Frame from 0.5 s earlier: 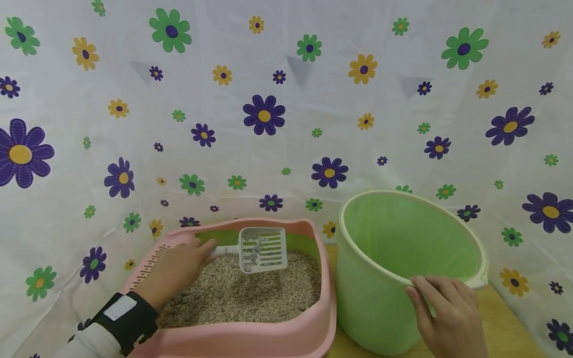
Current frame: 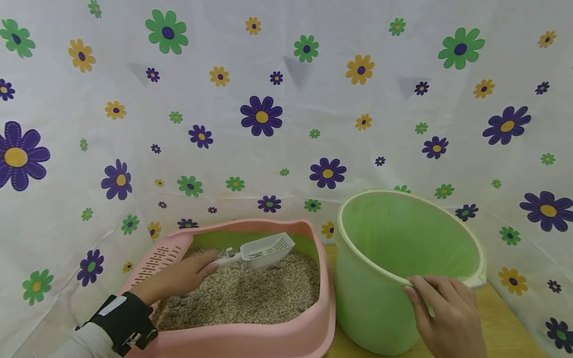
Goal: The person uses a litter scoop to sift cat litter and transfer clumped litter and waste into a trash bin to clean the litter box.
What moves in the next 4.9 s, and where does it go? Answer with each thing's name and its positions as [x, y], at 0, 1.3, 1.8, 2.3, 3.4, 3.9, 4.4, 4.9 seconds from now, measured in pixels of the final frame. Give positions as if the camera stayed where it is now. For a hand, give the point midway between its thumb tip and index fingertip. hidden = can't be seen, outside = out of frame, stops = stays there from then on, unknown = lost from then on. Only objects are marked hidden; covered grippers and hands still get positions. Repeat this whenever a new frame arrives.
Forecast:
white slotted litter scoop: [258, 253] [365, 208] [353, 200] [245, 267] [273, 275] [261, 237] [260, 224] [260, 252]
left hand: [215, 263] [313, 208] [293, 201] [210, 258] [236, 261] [222, 245] [221, 242] [216, 252]

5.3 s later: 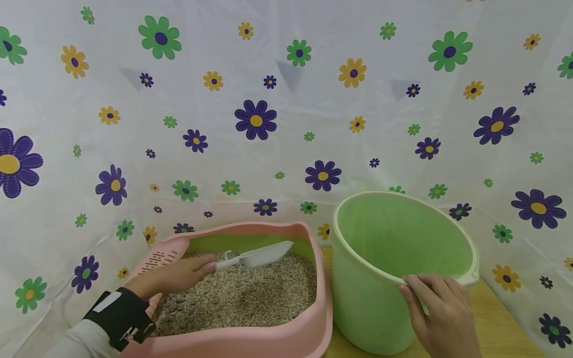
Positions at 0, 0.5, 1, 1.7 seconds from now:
white slotted litter scoop: [256, 257] [263, 232] [362, 212] hidden
left hand: [213, 265] [217, 239] [308, 215] unknown

